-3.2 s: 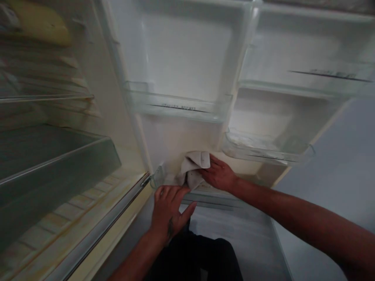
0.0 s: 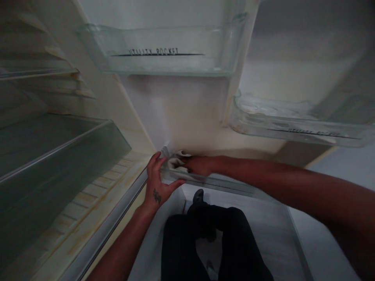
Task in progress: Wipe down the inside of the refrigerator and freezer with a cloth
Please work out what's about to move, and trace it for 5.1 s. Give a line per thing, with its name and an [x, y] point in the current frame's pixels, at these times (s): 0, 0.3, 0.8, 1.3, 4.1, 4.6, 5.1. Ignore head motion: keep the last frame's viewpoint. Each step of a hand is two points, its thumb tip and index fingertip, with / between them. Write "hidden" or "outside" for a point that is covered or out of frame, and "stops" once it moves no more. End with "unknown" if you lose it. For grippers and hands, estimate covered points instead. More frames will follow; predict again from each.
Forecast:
white cleaning cloth: [179, 162] [189, 163] [221, 171] [261, 182] [171, 141] [165, 128] [172, 132]
left hand: [184, 180]/[165, 159] [182, 180]/[167, 166] [183, 180]/[167, 167] [184, 180]/[169, 166] [191, 183]/[185, 168] [192, 179]/[186, 169] [192, 178]/[186, 170]
right hand: [187, 176]/[180, 174] [196, 177]/[189, 175] unknown

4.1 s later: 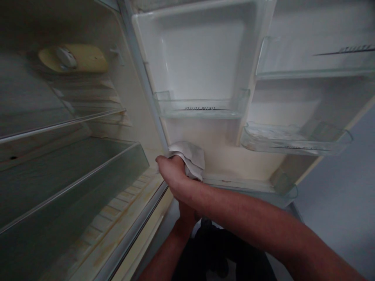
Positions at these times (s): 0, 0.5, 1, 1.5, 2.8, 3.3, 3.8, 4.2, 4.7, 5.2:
white cleaning cloth: [190, 158] [185, 147] [190, 151] [250, 161] [222, 183] [260, 183] [283, 188] [300, 192] hidden outside
left hand: [204, 198]/[199, 183] [206, 192]/[201, 183] [206, 191]/[201, 184] [210, 191]/[204, 184] [205, 189]/[199, 183] [204, 188]/[198, 182] [254, 198]/[240, 195] [250, 198]/[239, 194] [253, 196]/[241, 196] [252, 200]/[240, 196]
right hand: [153, 160]/[155, 163] [196, 144]/[193, 135] [200, 153]/[194, 147] [260, 165]/[262, 159] [225, 191]/[217, 183] [273, 197]/[265, 190] unknown

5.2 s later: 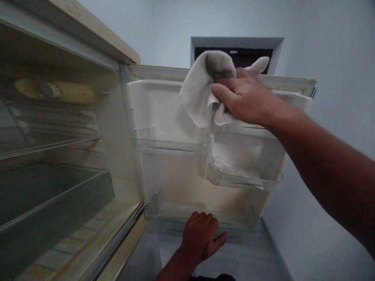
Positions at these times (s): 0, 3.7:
left hand: [224, 233]/[213, 230] [158, 208]/[157, 182]

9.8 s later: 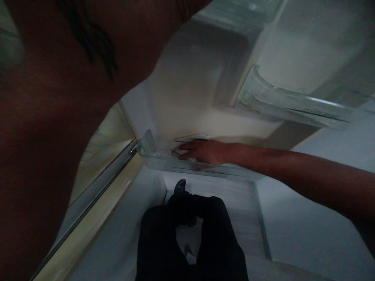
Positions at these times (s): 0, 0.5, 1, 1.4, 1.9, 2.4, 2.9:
white cleaning cloth: [189, 146] [219, 156] [165, 147] [230, 152] [222, 121] hidden [325, 23]
right hand: [193, 167]/[178, 159] [236, 163]/[215, 162] [173, 160]/[161, 157] [235, 161]/[225, 159] [235, 132]/[223, 122] unknown

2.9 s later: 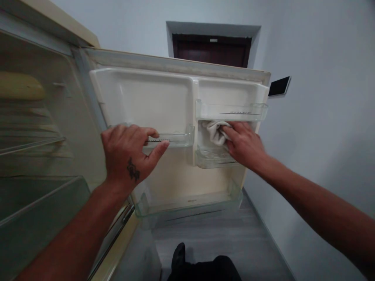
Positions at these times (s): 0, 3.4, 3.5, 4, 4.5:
white cleaning cloth: [217, 132] [255, 184] [259, 161] [243, 66] [107, 55]
right hand: [228, 141]/[219, 131] [253, 180]/[249, 179] [260, 156]/[255, 156] [243, 61]/[242, 59] [103, 42]/[104, 43]

